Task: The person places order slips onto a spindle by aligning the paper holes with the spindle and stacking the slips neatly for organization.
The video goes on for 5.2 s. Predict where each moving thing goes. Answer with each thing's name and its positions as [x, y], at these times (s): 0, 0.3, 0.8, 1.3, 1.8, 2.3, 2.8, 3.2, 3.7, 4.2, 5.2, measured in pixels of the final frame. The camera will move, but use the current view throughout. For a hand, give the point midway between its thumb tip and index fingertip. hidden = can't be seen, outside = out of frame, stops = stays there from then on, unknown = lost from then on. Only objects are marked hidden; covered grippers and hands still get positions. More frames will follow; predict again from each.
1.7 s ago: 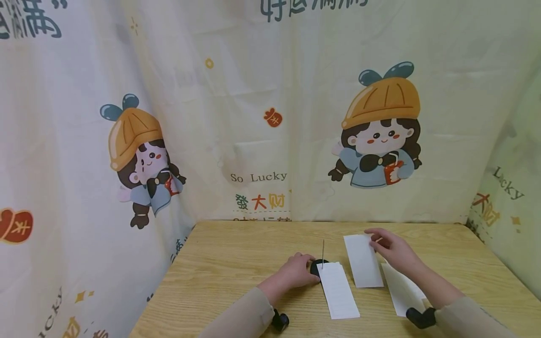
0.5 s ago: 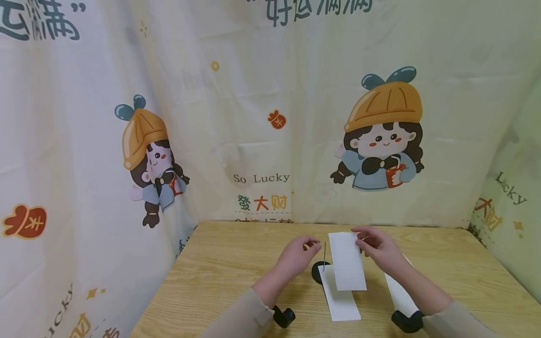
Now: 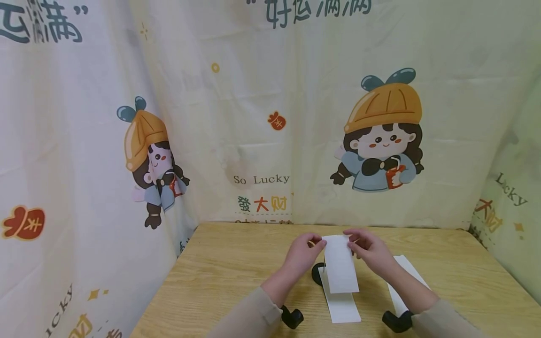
white paper order slip: [340, 264] [339, 264] [339, 265] [339, 266] [337, 265] [336, 265] [338, 268] [340, 276] [339, 283] [339, 290] [338, 296]
left hand: [326, 245] [327, 247] [327, 246] [327, 245] [325, 245] [324, 246] [324, 247] [323, 257] [322, 265] [322, 271] [320, 276]
right hand: [347, 240] [346, 241] [346, 241] [345, 242] [344, 242] [345, 241] [344, 244] [343, 251] [341, 260] [340, 267] [339, 276]

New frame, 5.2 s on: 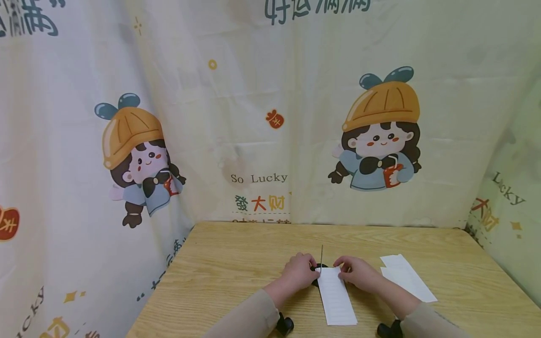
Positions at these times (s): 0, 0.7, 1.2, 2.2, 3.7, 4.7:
right hand: [337, 276] [343, 274] [371, 269] [400, 264] [410, 263] [408, 250]

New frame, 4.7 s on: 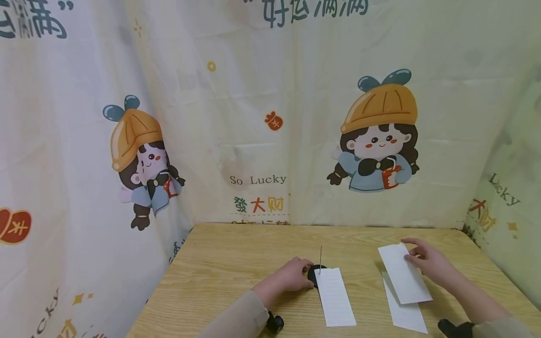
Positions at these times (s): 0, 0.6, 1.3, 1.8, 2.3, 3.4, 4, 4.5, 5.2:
white paper order slip: [405, 274] [385, 277] [364, 272] [349, 270] [341, 271] [335, 272] stops
left hand: [315, 280] [314, 276] [317, 259] [320, 252] stops
right hand: [406, 251] [386, 255] [367, 248] [352, 245] [344, 247] stops

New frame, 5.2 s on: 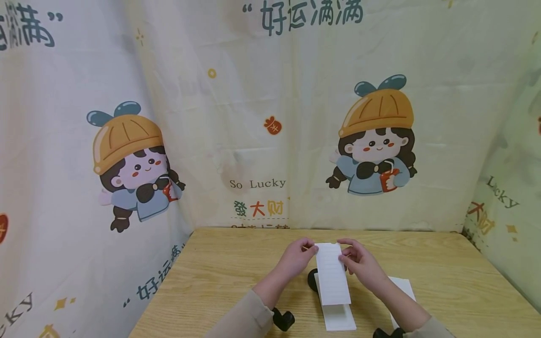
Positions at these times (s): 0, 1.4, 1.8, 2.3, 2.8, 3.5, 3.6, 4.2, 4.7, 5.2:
white paper order slip: [333, 273] [334, 281] [334, 286] [336, 294] [336, 300] stops
white paper order slip: [405, 293] [405, 293] [405, 293] [405, 293] [405, 293] [405, 293] [405, 293] [405, 293] [409, 304] [410, 302]
left hand: [319, 251] [319, 262] [319, 267] [319, 275] [318, 281] stops
right hand: [340, 251] [339, 259] [338, 264] [338, 273] [337, 280] [338, 281] [339, 281] [352, 280] [388, 285] [407, 285]

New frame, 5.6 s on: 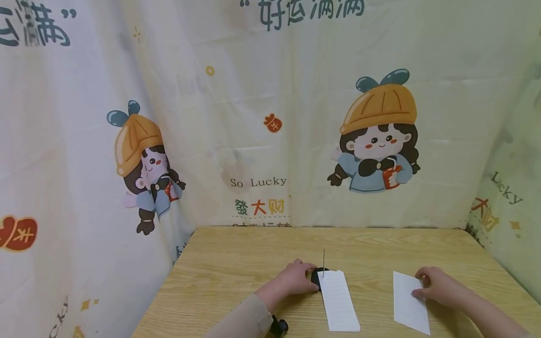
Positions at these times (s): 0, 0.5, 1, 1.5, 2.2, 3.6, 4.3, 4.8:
white paper order slip: [411, 302] [410, 297] [406, 296] [402, 291] [391, 287] [352, 277] [345, 278] [343, 278]
left hand: [319, 283] [319, 282] [319, 283] [319, 283] [319, 283] [319, 260] [325, 250] [327, 252]
right hand: [416, 290] [415, 290] [410, 279] [407, 271] [395, 266] [358, 251] [348, 250] [346, 251]

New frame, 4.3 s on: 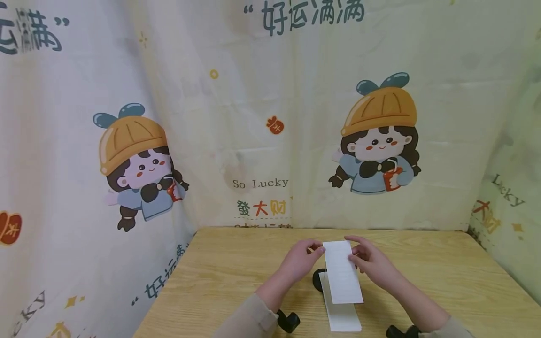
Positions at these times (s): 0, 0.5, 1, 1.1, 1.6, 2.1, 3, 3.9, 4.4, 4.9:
white paper order slip: [343, 272] [342, 273] [340, 272] [340, 272] [340, 271] [338, 271] [338, 272] [339, 281] [338, 285] [340, 291]
left hand: [326, 250] [328, 252] [327, 250] [327, 251] [327, 250] [325, 249] [325, 250] [323, 259] [323, 263] [323, 270]

